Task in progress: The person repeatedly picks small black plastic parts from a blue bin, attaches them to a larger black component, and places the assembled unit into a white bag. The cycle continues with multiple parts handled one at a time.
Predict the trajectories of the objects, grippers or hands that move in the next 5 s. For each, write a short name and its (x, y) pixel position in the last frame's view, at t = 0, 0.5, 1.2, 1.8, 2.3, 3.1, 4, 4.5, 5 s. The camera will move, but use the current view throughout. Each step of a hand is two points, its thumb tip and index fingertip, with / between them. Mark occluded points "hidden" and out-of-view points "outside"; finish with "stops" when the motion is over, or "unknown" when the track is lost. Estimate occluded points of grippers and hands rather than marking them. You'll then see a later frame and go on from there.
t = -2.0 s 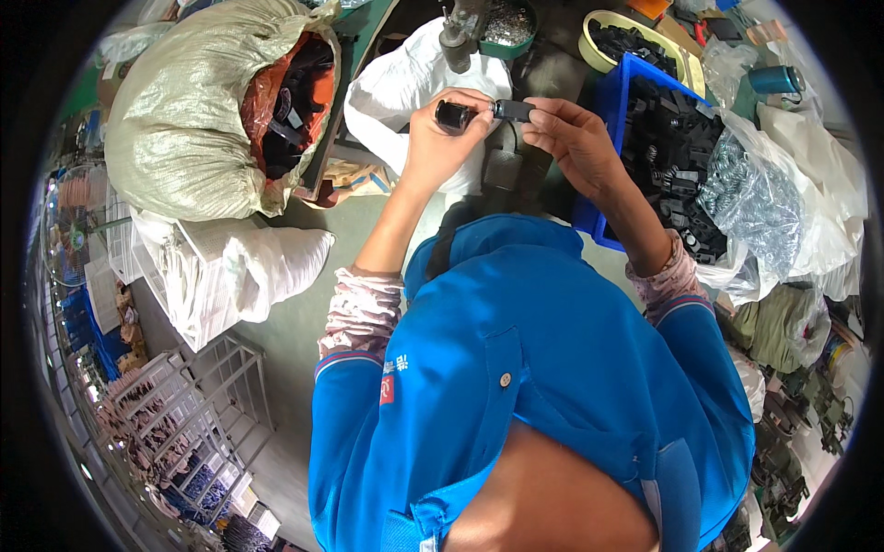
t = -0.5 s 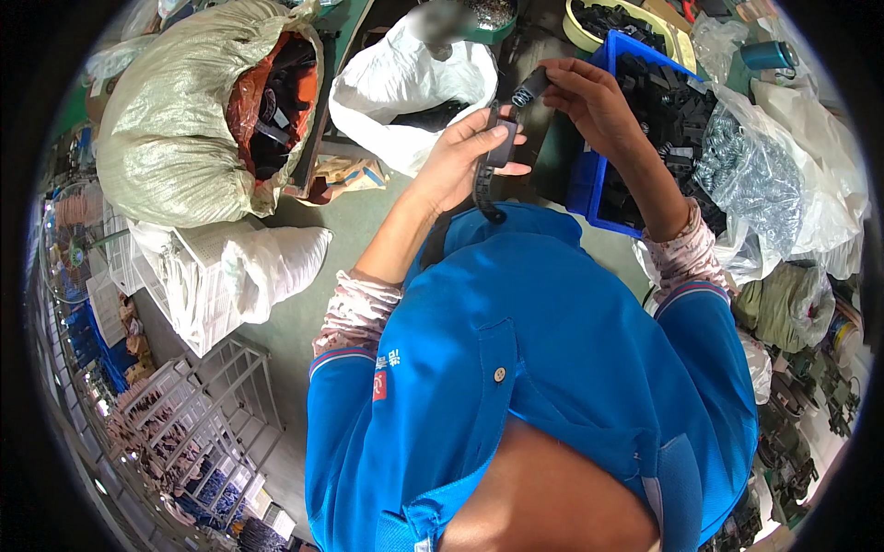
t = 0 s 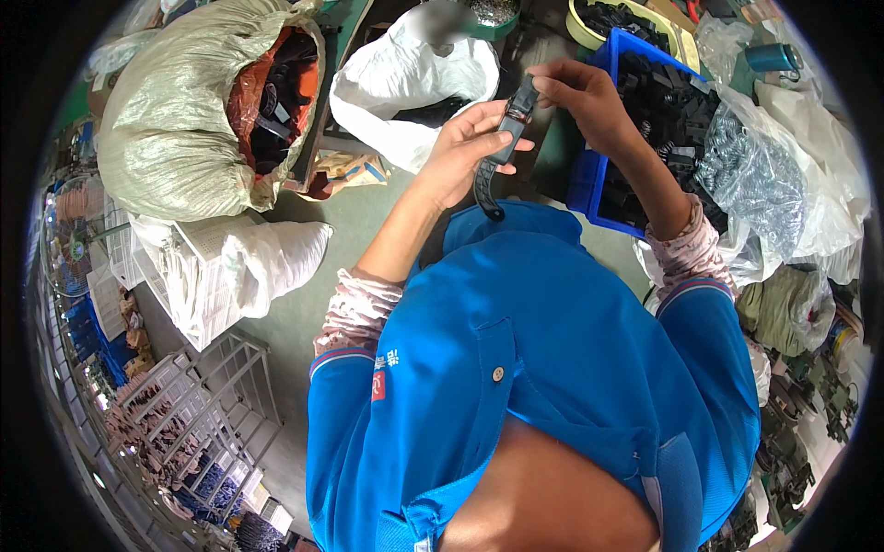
curved black plastic lever: (495, 160) (503, 119) (484, 93) (463, 54) (424, 52) (409, 10) (418, 10) (420, 8) (409, 21)
black plastic hinge bracket: hidden hidden hidden (514, 28) (464, 38) (454, 6) (463, 4) (468, 4) (449, 20)
left hand: (506, 131)/(516, 109) (519, 121)/(507, 103) (490, 106)/(472, 116) (466, 76)/(445, 83) (430, 71)/(407, 73) (411, 25)/outside (412, 24)/(409, 12) (416, 23)/outside (399, 39)/(414, 4)
right hand: (540, 82)/(529, 74) (540, 104)/(533, 98) (593, 26)/(600, 21) (542, 28)/(527, 15) (482, 41)/(477, 32) (459, 16)/(457, 8) (462, 11)/(462, 4) (465, 13)/(465, 9) (444, 28)/(442, 17)

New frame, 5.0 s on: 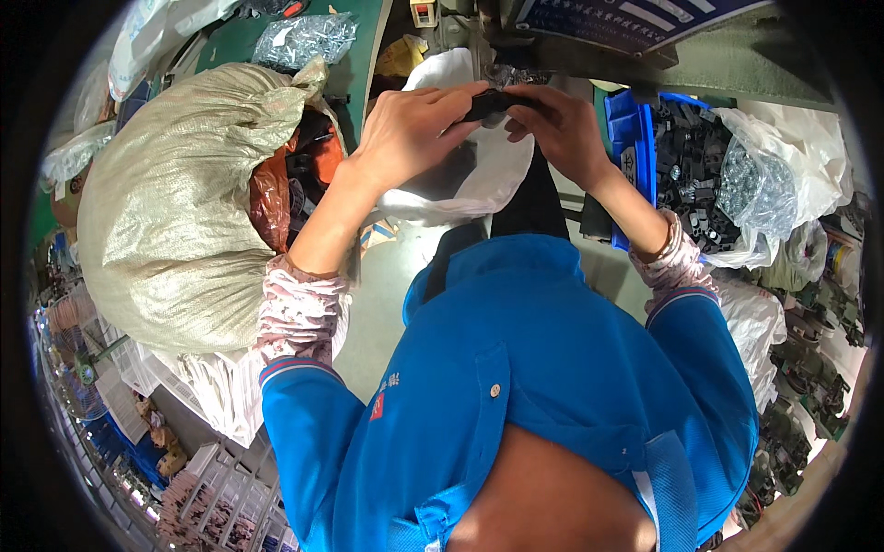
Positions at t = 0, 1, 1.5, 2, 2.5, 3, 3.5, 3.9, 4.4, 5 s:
black plastic hinge bracket: (517, 99) (524, 83) (530, 83) (513, 97) hidden hidden hidden hidden hidden hidden
curved black plastic lever: hidden hidden hidden hidden hidden (274, 237) (437, 215) (570, 198) (639, 219) (622, 166)
left hand: (470, 125)/(487, 86) (478, 110)/(466, 97) (466, 111)/(462, 96) (467, 148)/(460, 128) (306, 199)/(286, 191) (280, 225)/(262, 224) (419, 239)/(408, 249) (585, 214)/(585, 209) (641, 230)/(644, 210) (644, 195)/(635, 172)
right hand: (515, 110)/(506, 94) (524, 91)/(518, 81) (529, 69)/(523, 55) (526, 63)/(526, 53) (527, 57)/(522, 55) (509, 68)/(499, 66) (504, 169)/(485, 154) (637, 197)/(641, 187) (658, 233)/(658, 222) (684, 193)/(684, 189)

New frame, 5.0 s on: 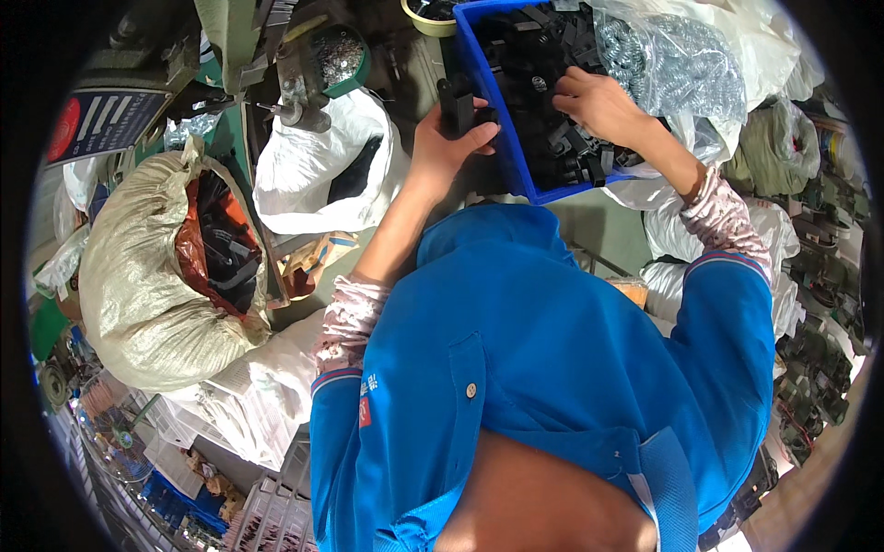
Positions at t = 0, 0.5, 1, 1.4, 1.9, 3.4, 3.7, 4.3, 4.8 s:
curved black plastic lever: (456, 108) (473, 109) (400, 119) (350, 134) (337, 140) (408, 138) (386, 133) (333, 139) (328, 152)
small black block with spring: hidden (504, 114) (434, 109) (403, 117) (406, 106) (415, 111) hidden hidden hidden
left hand: (493, 126)/(481, 106) (505, 131)/(493, 110) (445, 120)/(424, 103) (386, 130)/(377, 131) (353, 139)/(356, 135) (421, 142)/(404, 138) (404, 142)/(394, 156) (340, 152)/(338, 169) (335, 160)/(326, 186)
right hand: (572, 106)/(569, 101) (523, 109)/(514, 96) (463, 111)/(449, 91) (427, 111)/(413, 99) (422, 84)/(402, 80) (442, 114)/(428, 112) (442, 8)/(432, 7) outside outside

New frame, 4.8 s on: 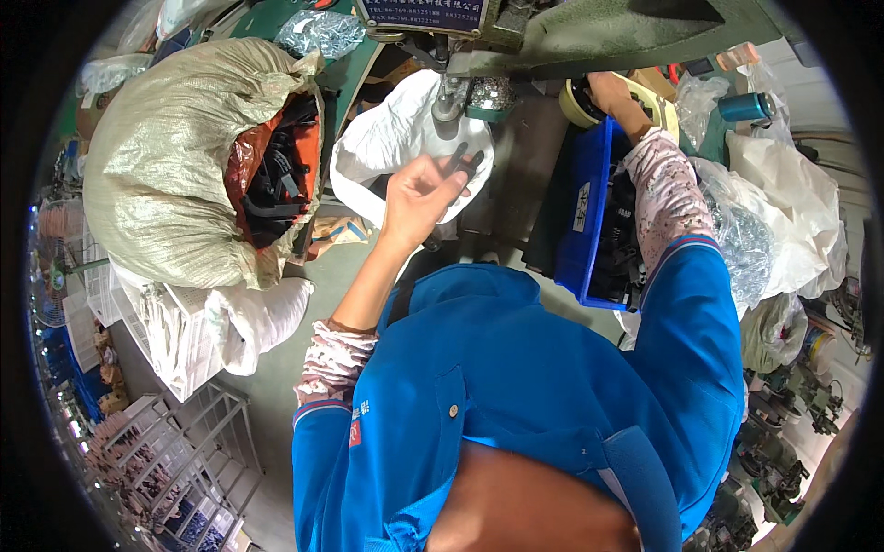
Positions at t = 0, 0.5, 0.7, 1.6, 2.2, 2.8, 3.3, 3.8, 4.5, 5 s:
curved black plastic lever: (460, 166) (466, 138) (465, 135) (441, 122) (438, 97) (430, 99) (437, 97) hidden hidden hidden
black plastic hinge bracket: hidden (583, 96) (537, 121) (477, 119) (479, 98) (475, 102) (476, 91) hidden hidden hidden
curved black plastic lever: hidden hidden hidden hidden hidden hidden hidden hidden (365, 167) (511, 226)
left hand: (462, 177)/(440, 193) (463, 159)/(438, 169) (465, 155)/(441, 163) (432, 141)/(442, 111) (435, 110)/(447, 81) (416, 116)/(414, 101) (421, 124)/(418, 108) (306, 175)/(283, 169) (354, 163)/(347, 138) (499, 239)/(506, 222)
right hand: (592, 86)/(588, 71) (604, 102)/(594, 90) (558, 132)/(550, 108) (479, 131)/(474, 109) (485, 113)/(485, 92) (504, 110)/(492, 94) (504, 95)/(505, 85) (517, 77)/(518, 75) (455, 101)/(457, 96) (538, 233)/(538, 222)

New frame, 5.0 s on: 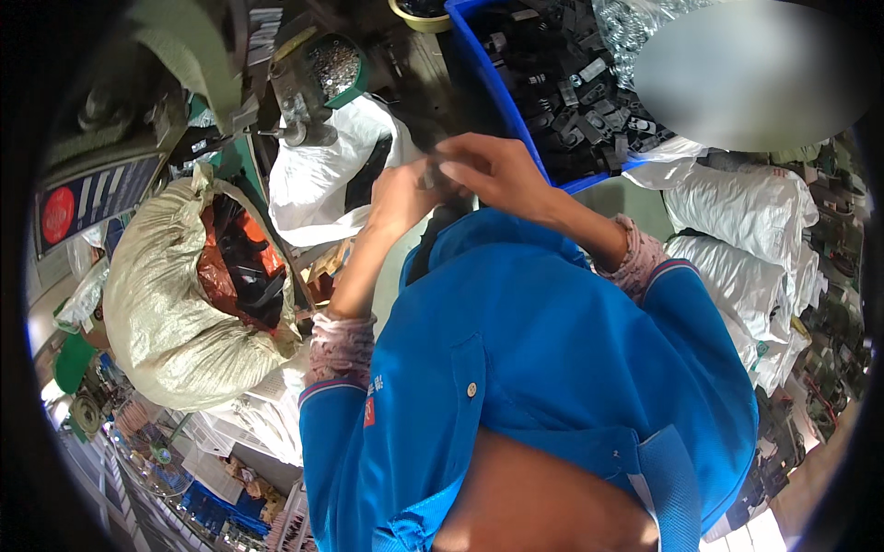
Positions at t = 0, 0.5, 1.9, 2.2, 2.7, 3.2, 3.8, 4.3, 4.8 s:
curved black plastic lever: (437, 172) (467, 92) (484, 103) (477, 109) (408, 137) (344, 185) (389, 206) (406, 200) (395, 152)
small black block with spring: hidden hidden (529, 99) (523, 102) (446, 122) (384, 151) (382, 119) (399, 136) (394, 128)
left hand: (443, 188)/(438, 167) (505, 100)/(497, 96) (520, 117)/(515, 111) (515, 121)/(508, 112) (443, 123)/(426, 109) (373, 173)/(370, 172) (383, 186)/(377, 156) (407, 176)/(404, 150) (413, 154)/(399, 161)
right hand: (457, 164)/(450, 154) (534, 96)/(543, 95) (555, 83)/(546, 82) (539, 98)/(531, 92) (465, 126)/(454, 106) (401, 147)/(384, 135) (394, 97)/(385, 98) (401, 121)/(397, 116) (423, 128)/(404, 129)

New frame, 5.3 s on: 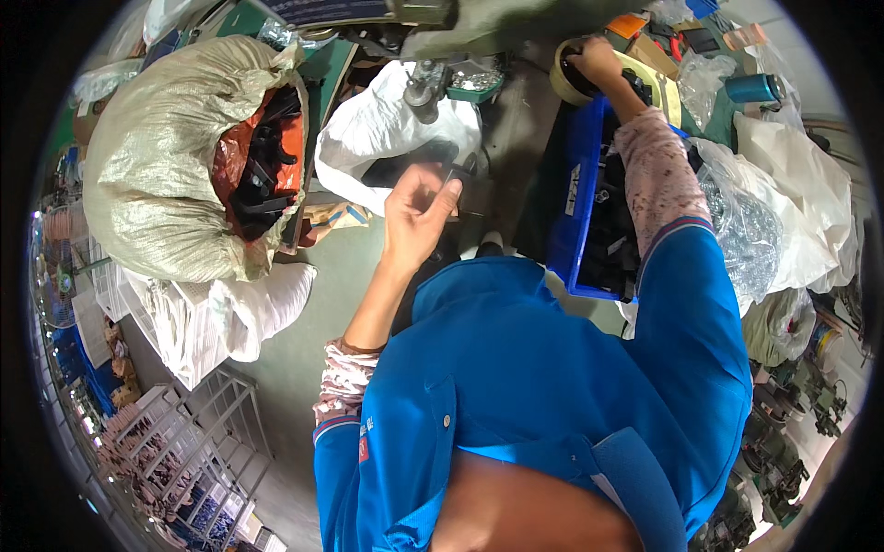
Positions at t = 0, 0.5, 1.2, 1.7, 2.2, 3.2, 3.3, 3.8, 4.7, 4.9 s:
curved black plastic lever: (453, 171) (439, 131) (404, 93) (409, 85) (400, 87) (380, 132) hidden hidden hidden hidden
black plastic hinge bracket: (570, 52) (488, 117) (443, 90) (452, 83) (453, 83) (411, 123) hidden hidden hidden hidden
curved black plastic lever: hidden hidden hidden hidden hidden hidden hidden hidden (457, 149) (539, 151)
left hand: (454, 186)/(441, 197) (442, 152)/(422, 154) (393, 113)/(397, 88) (400, 102)/(406, 81) (395, 108)/(383, 92) (367, 149)/(358, 123) (326, 164)/(317, 142) (279, 163)/(268, 142) (494, 167)/(485, 164) (569, 172)/(568, 160)
right hand: (567, 52)/(580, 46) (502, 118)/(491, 98) (441, 105)/(440, 83) (444, 92)/(442, 80) (464, 90)/(457, 76) (504, 63)/(507, 47) (506, 64)/(510, 54) (444, 71)/(437, 68) (610, 175)/(619, 159) (617, 185)/(630, 175)

